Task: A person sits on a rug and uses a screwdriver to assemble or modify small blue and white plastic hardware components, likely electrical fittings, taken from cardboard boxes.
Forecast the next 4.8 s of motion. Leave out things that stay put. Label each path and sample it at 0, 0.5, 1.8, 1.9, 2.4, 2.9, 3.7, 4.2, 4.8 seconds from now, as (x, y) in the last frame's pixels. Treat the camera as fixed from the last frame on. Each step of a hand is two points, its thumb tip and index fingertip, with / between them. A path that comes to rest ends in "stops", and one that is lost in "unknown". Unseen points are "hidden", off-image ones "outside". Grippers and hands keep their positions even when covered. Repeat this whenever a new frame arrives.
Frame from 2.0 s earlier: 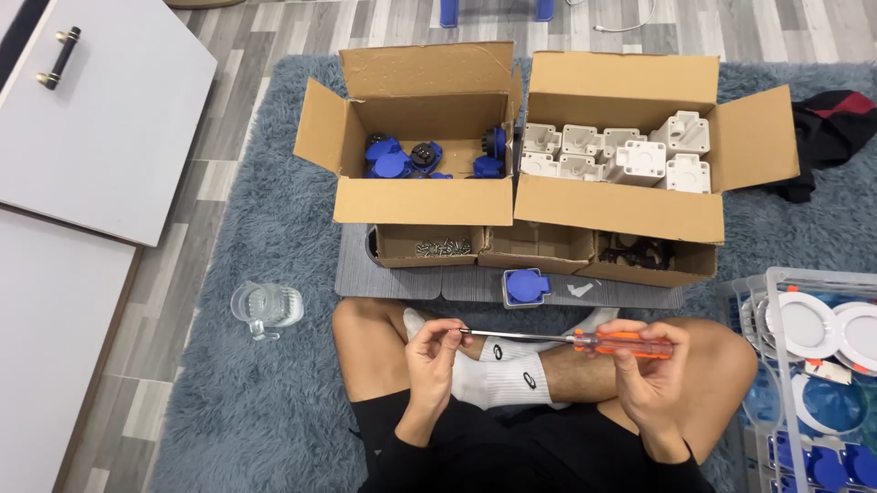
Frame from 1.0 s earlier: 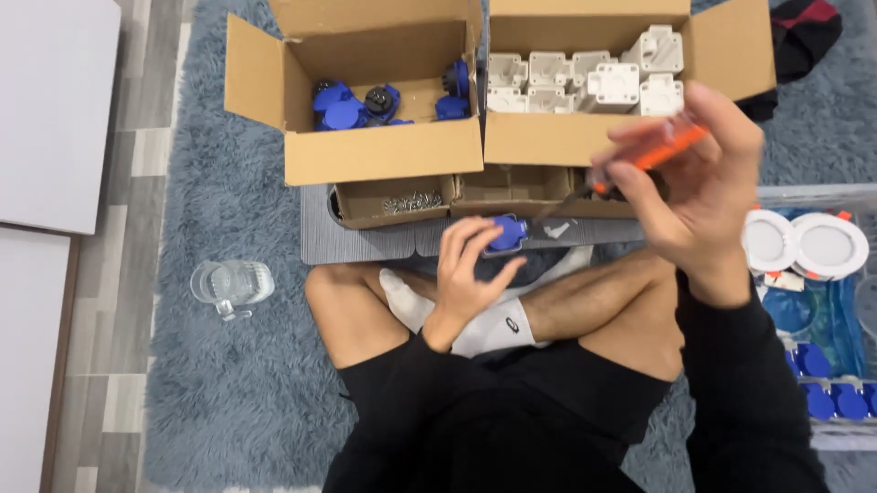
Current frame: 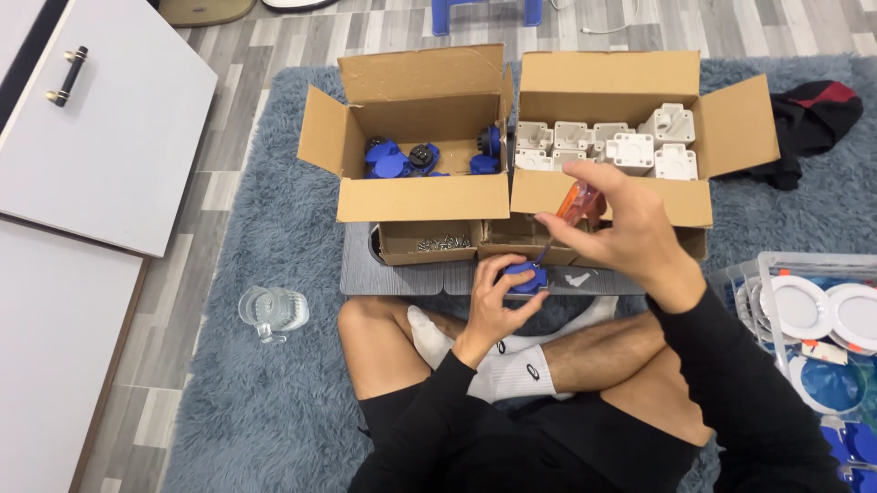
right hand: (544, 216)/(567, 158) (579, 234)/(552, 162) (542, 206)/(561, 165) (535, 202)/(559, 156) (569, 235)/(545, 167) (526, 209)/(556, 158) (539, 209)/(554, 168) (576, 243)/(545, 156) (547, 216)/(541, 154)

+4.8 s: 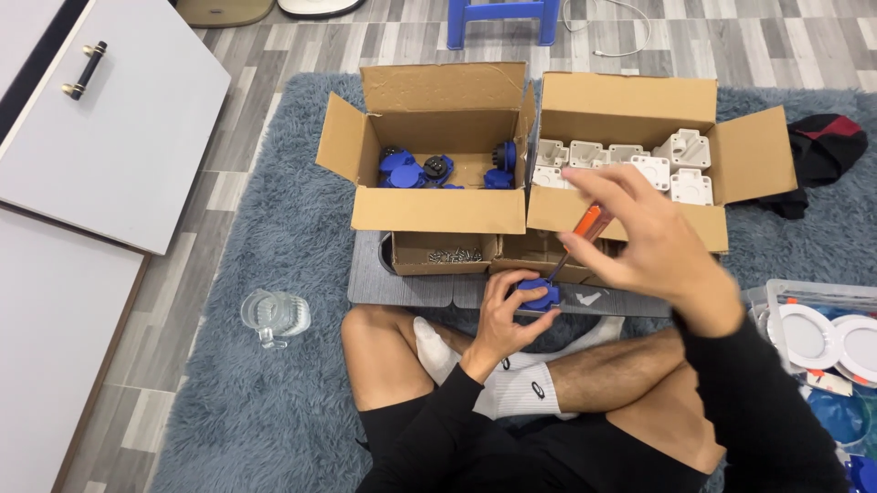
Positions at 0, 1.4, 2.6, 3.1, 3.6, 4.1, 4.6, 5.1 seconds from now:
orange-handled screwdriver: (577, 240) (579, 259) (517, 251) (511, 249) (599, 317) (600, 346) (595, 348) (585, 353)
small metal screw: hidden hidden hidden hidden (471, 285) (484, 327) (476, 331) (473, 336)
left hand: (554, 311)/(544, 294) (556, 312)/(543, 295) (558, 316)/(548, 296) (561, 324)/(546, 303) (475, 319)/(463, 287) (480, 331)/(486, 320) (474, 340)/(468, 331) (467, 339)/(461, 333)
right hand: (569, 236)/(566, 173) (598, 272)/(581, 220) (523, 267)/(542, 250) (513, 264)/(528, 251) (648, 336)/(683, 325) (642, 363)/(673, 343) (636, 363)/(665, 343) (617, 373)/(653, 354)

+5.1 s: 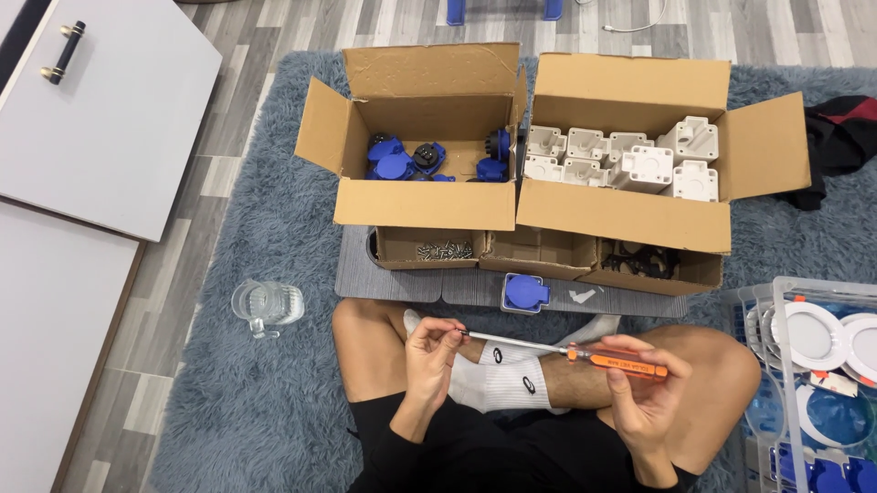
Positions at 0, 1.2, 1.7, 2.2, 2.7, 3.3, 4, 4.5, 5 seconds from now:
orange-handled screwdriver: (575, 353) (634, 336) (625, 294) (593, 293) (576, 295) (579, 292) (586, 287) (572, 308) (576, 286)
small metal screw: (463, 333) (521, 348) (548, 308) (537, 308) (534, 312) hidden hidden hidden hidden
left hand: (458, 336)/(452, 329) (513, 366)/(505, 333) (552, 330)/(533, 283) (548, 312)/(540, 290) stops
right hand: (607, 374)/(645, 357) (674, 348)/(758, 307) (648, 302)/(710, 261) (614, 300)/(662, 262) (598, 304)/(621, 256) (580, 294)/(591, 232) (564, 275)/(596, 235) (619, 333)/(577, 259) (557, 267)/(595, 223)

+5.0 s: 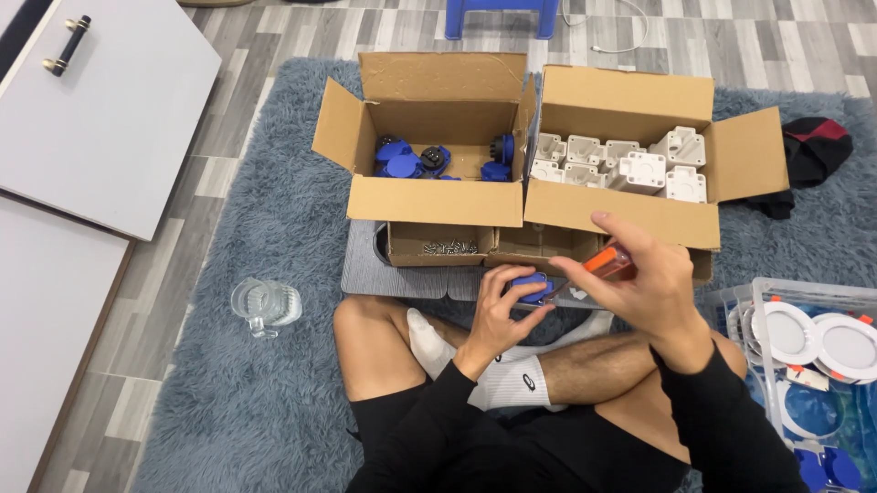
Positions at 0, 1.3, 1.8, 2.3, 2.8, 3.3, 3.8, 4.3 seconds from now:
orange-handled screwdriver: (584, 273) (578, 282) (583, 269) (583, 285) (577, 283) (576, 291) (590, 290) (540, 249)
right hand: (564, 256)/(603, 213) (586, 305)/(574, 227) (576, 273)/(590, 223) (620, 304)/(580, 243) (580, 286)/(581, 244) (594, 306)/(589, 258) (617, 299)/(640, 251) (582, 256)/(616, 244)

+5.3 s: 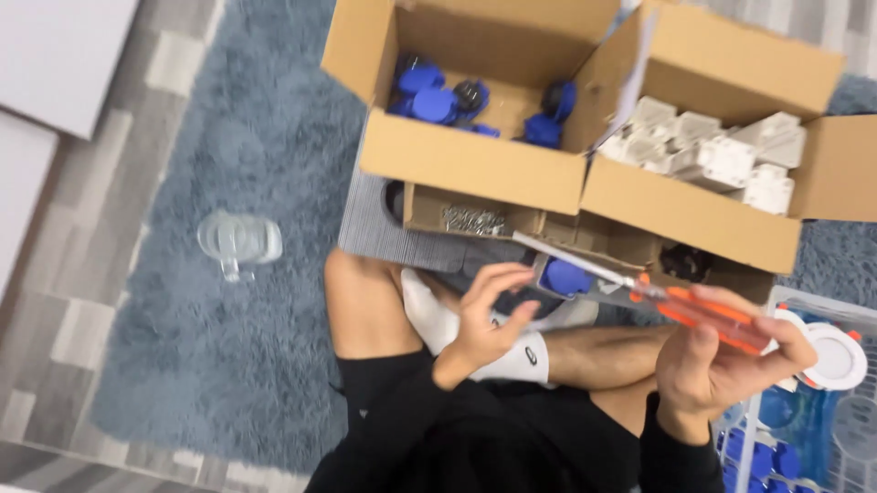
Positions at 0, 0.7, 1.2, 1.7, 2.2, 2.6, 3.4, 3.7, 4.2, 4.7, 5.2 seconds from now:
orange-handled screwdriver: (644, 288) (641, 349) (649, 353) (645, 354) (640, 348) (564, 355) (546, 339) (555, 289) (595, 286) (650, 316) (664, 330)
small metal screw: (515, 236) (522, 325) (526, 322) (515, 317) (512, 340) (528, 337) (571, 330) (599, 325) (626, 312) hidden hidden
left hand: (534, 305)/(529, 274) (520, 336)/(528, 321) (518, 330)/(523, 314) (510, 326)/(513, 315) (511, 348)/(511, 338) (584, 406)/(588, 355) (553, 350)/(552, 316) (559, 295)/(529, 242) (599, 298)/(598, 263) (670, 351)/(669, 287) (661, 316)/(703, 299)
right hand: (707, 322)/(761, 326) (692, 373)/(728, 356) (699, 380)/(734, 364) (684, 377)/(719, 358) (688, 354)/(708, 328) (579, 357)/(604, 318) (559, 299)/(596, 274) (551, 294)/(586, 276) (555, 294)/(588, 277) stops

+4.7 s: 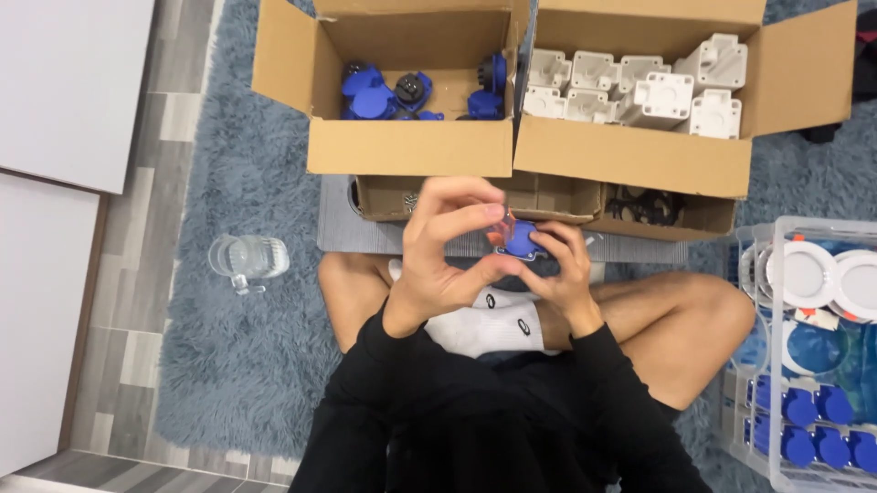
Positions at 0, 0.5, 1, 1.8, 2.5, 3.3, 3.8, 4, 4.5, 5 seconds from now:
orange-handled screwdriver: (499, 236) (501, 242) (510, 237) (509, 247) (513, 247) (515, 247) (509, 248) (513, 241) (512, 233) (512, 233)
left hand: (527, 264)/(505, 206) (493, 230)/(528, 209) (526, 239)/(544, 201) (528, 263)/(541, 209) (547, 259)/(545, 213) (514, 238)/(554, 214) (528, 270)/(547, 227) (522, 251)/(540, 219) (527, 244)/(542, 200) (520, 243)/(544, 206)

